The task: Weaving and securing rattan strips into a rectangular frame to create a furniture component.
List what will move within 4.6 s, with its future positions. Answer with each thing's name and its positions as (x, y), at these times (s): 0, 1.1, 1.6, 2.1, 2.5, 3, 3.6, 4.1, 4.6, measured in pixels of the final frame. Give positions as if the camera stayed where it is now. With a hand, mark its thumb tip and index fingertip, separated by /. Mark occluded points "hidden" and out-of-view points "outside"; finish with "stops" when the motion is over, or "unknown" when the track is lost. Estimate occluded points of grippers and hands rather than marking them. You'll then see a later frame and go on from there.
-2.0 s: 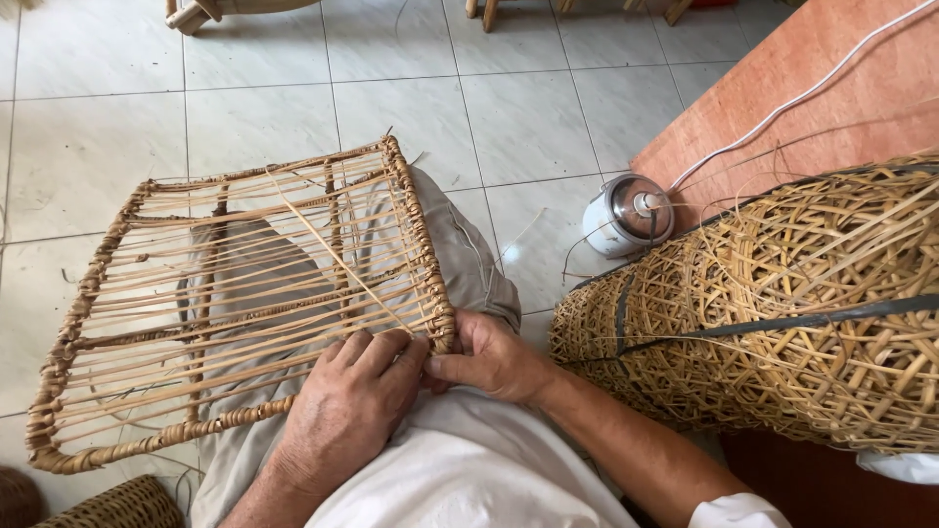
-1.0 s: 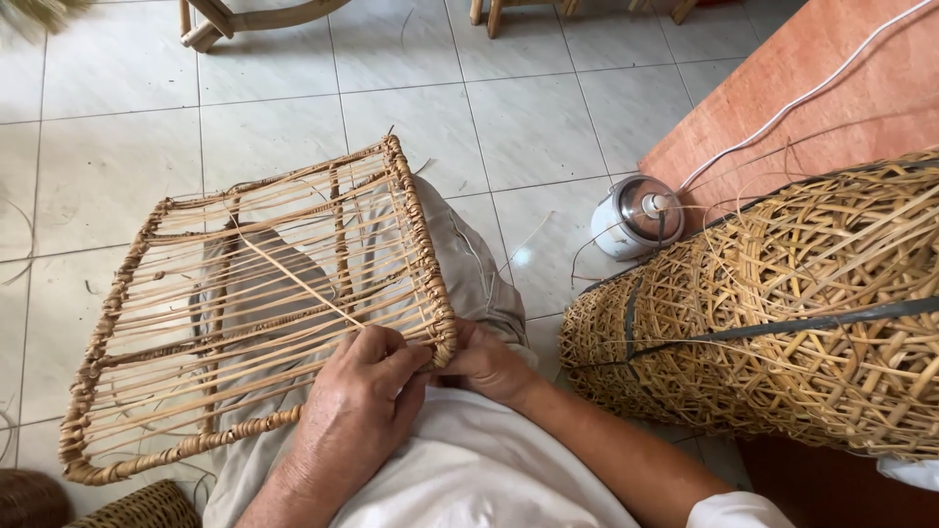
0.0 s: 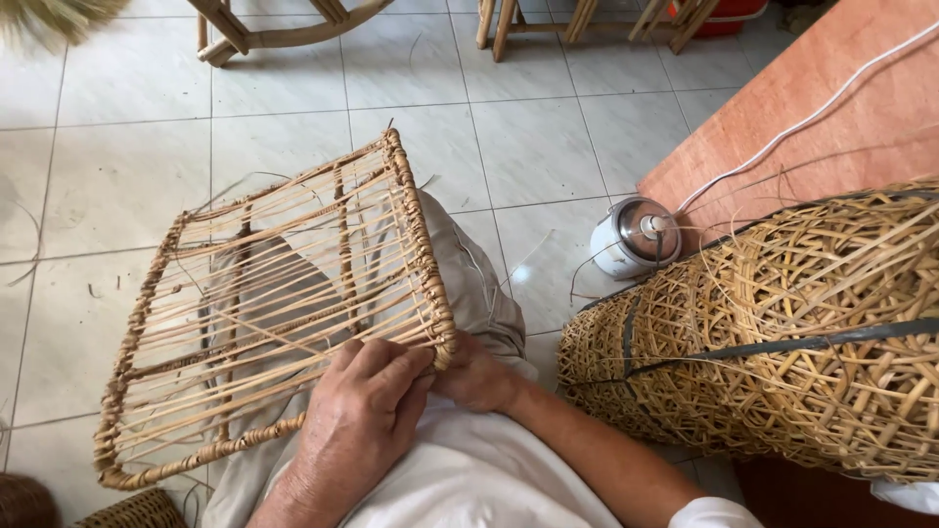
rectangular rattan frame: (282, 305) (251, 314) (261, 319) (260, 327) (260, 335) (258, 323) (259, 325) (242, 330) (259, 329)
long thin rattan strip: (279, 339) (558, 347) (679, 404) (595, 397) (432, 343) (524, 389) (570, 400) (551, 363) (510, 399)
left hand: (423, 383)/(433, 353) (413, 337)/(408, 312) (422, 336)/(419, 314) (435, 352)/(438, 334) (415, 341)/(413, 318) (423, 344)/(424, 321) (432, 366)/(437, 339) (437, 375)/(425, 381) (429, 362)/(422, 362)
right hand: (422, 383)/(405, 357) (717, 475)/(700, 474) unknown

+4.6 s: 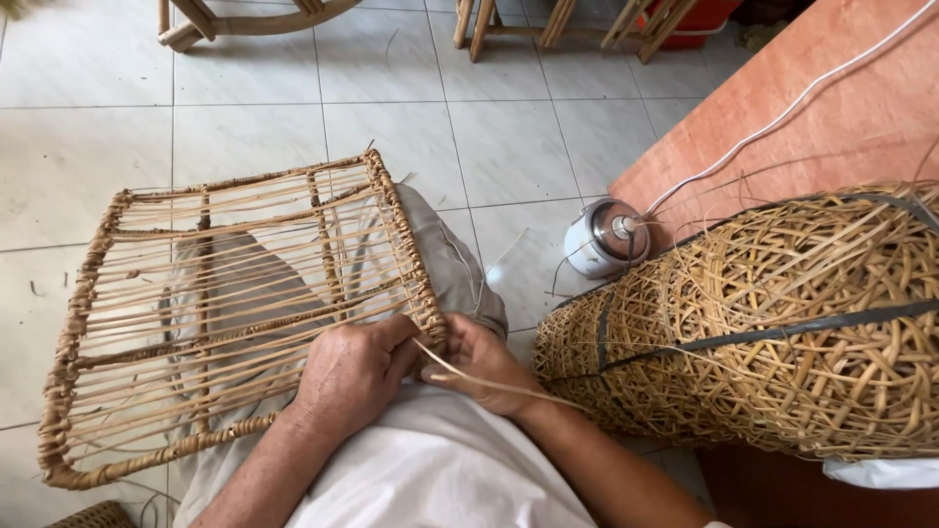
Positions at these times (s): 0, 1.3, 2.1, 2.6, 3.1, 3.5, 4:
long thin rattan strip: (491, 384) (469, 293) (458, 239) (418, 227) (383, 180) (278, 200) (259, 200)
left hand: (413, 347)/(406, 348) (453, 303)/(460, 297) (421, 269)/(420, 235) (384, 274)/(389, 266) (360, 291)/(360, 286) (342, 289)/(344, 286) (338, 299)/(339, 302)

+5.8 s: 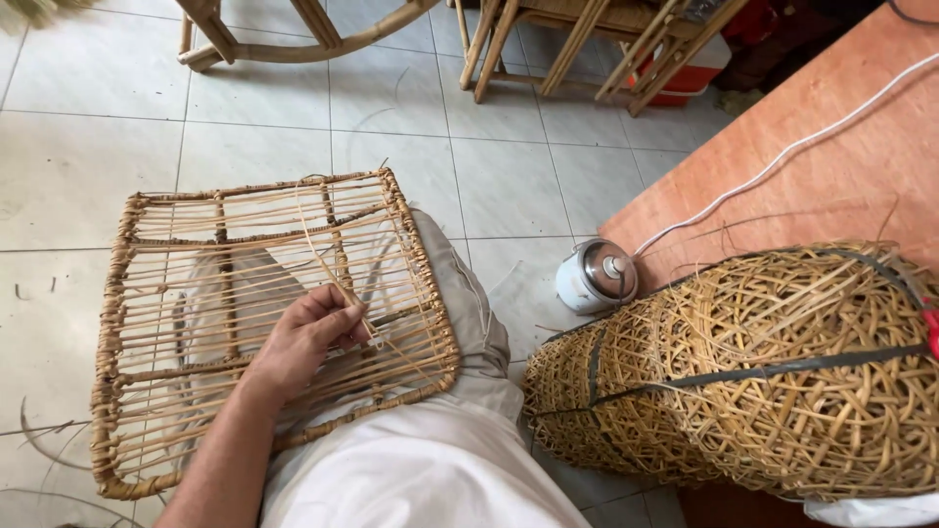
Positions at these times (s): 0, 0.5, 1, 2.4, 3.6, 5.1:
long thin rattan strip: (323, 264) (303, 259) (314, 272) (328, 293) stops
red-handled scissors: (932, 329) (932, 329) hidden (447, 348) (421, 340) (477, 330)
left hand: (357, 310)/(356, 315) (351, 311)/(354, 318) (357, 312)/(363, 313) (349, 315)/(363, 322) (349, 313)/(361, 322) (333, 303)/(361, 321)

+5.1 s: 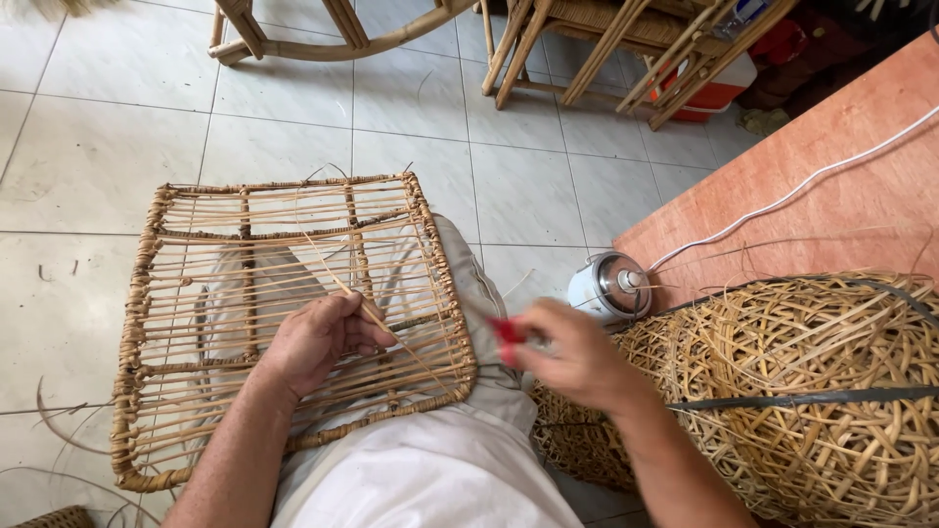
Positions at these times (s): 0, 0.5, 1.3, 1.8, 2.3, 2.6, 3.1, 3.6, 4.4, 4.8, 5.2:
rectangular rattan frame: (293, 323) (293, 323) (293, 323) (285, 314) (291, 309) (291, 306) (285, 313) (289, 305) (299, 301) stops
long thin rattan strip: (345, 287) (340, 274) (358, 217) (343, 206) (329, 225) (347, 213) (390, 184) (354, 292) (406, 315) (358, 372) (364, 382)
left hand: (348, 295)/(375, 315) (347, 282)/(369, 300) (387, 266)/(396, 288) (379, 252)/(396, 276) (363, 256)/(378, 274) (373, 240)/(387, 258) (408, 227)/(419, 246) (329, 273)/(326, 269) (383, 305)/(391, 301) (352, 388)/(356, 387) (342, 393)/(352, 391)

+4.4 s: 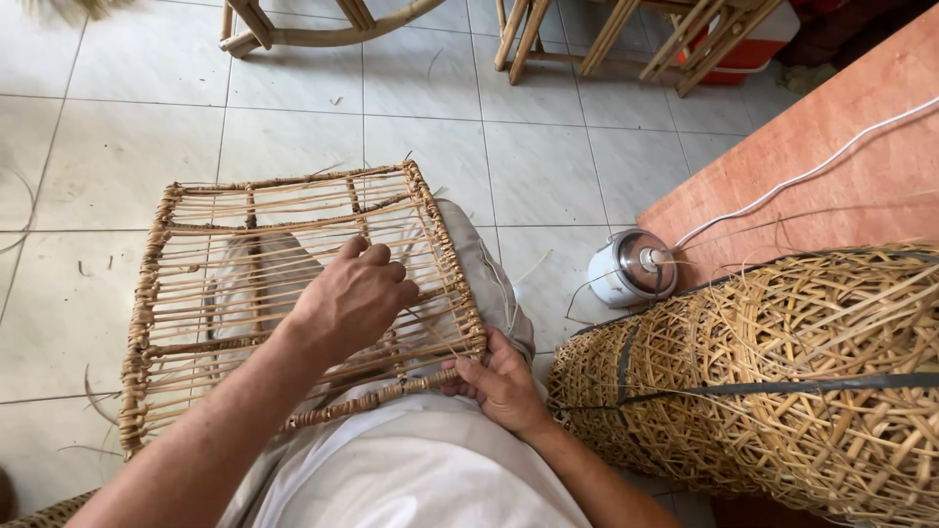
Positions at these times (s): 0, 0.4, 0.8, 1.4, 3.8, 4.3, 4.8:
long thin rattan strip: (411, 311) (362, 371) (370, 381) (359, 371) hidden hidden hidden
left hand: (387, 302)/(395, 298) (356, 388)/(361, 387) (347, 393)/(357, 390) (351, 375)/(359, 376) unknown

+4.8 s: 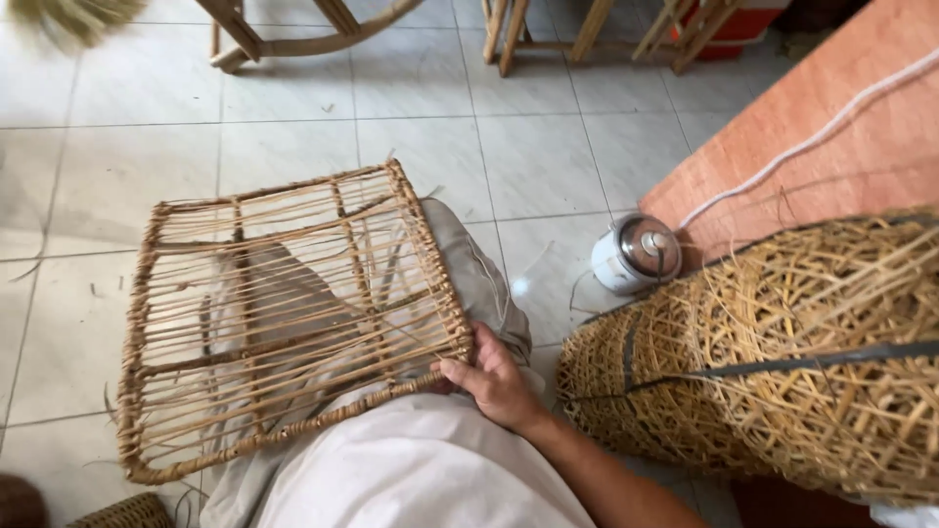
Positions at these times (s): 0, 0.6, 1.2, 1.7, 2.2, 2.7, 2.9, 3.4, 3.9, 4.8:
long thin rattan strip: hidden (387, 337) (383, 335) (386, 356) (380, 362) (382, 363) (396, 359) (399, 353) (378, 327) (420, 291)

